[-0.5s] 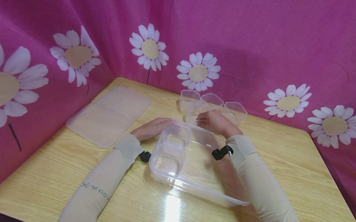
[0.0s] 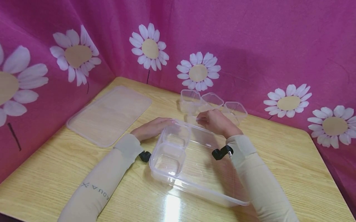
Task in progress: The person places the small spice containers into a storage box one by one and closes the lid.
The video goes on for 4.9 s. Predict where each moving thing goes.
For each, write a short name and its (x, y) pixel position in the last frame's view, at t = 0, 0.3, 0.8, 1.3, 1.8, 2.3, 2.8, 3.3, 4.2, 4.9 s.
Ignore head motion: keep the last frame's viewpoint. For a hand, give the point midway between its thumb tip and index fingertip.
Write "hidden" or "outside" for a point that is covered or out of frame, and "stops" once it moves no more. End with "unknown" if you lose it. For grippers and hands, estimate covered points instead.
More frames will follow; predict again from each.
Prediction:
small clear plastic spice container: (197, 119) (197, 116) (198, 109) (198, 104) (196, 109) (197, 120) (197, 132) (196, 137) (200, 143) (201, 148)
right hand: (199, 122) (199, 119) (200, 114) (200, 106) (201, 115) (205, 131) (208, 145) (206, 152) (211, 156) (211, 160)

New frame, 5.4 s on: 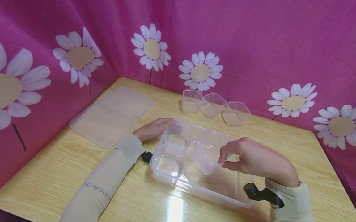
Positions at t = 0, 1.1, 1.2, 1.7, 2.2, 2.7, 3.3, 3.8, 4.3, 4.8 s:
small clear plastic spice container: (209, 155) (202, 166) (201, 167) (201, 170) stops
right hand: (220, 164) (217, 174) (217, 176) (213, 182) (211, 176) (211, 175) (210, 176) (209, 178) (208, 174) (208, 165)

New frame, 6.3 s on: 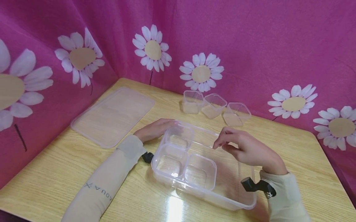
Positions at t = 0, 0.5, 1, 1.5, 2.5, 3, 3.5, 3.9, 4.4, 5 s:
right hand: (219, 146) (226, 138) (234, 131) (242, 127) (248, 125) (249, 126) (242, 123) (239, 120) (238, 120) (239, 124)

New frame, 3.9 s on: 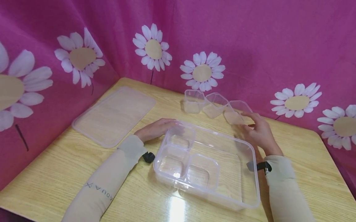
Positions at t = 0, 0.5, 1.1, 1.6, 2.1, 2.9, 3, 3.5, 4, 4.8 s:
small clear plastic spice container: (238, 112) (239, 113) (240, 118) (241, 121) (241, 122) (241, 124) (241, 124) (247, 121) (250, 118) (240, 121)
right hand: (241, 120) (239, 120) (240, 123) (240, 125) (238, 126) (239, 129) (240, 129) (245, 125) (248, 123) (242, 126)

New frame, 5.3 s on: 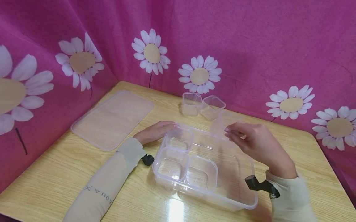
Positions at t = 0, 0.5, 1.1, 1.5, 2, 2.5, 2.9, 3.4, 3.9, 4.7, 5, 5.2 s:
small clear plastic spice container: (226, 128) (218, 132) (210, 137) (209, 139) (207, 142) (206, 144) stops
right hand: (227, 134) (218, 140) (209, 144) (205, 147) (204, 150) (204, 155) stops

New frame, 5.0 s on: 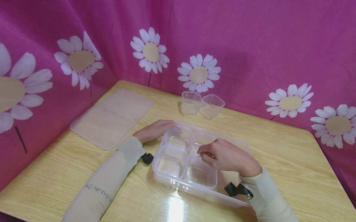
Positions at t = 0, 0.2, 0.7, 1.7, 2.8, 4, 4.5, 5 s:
right hand: (204, 155) (203, 155) (204, 156) (204, 156) (203, 146) (205, 103) (208, 100) (206, 105)

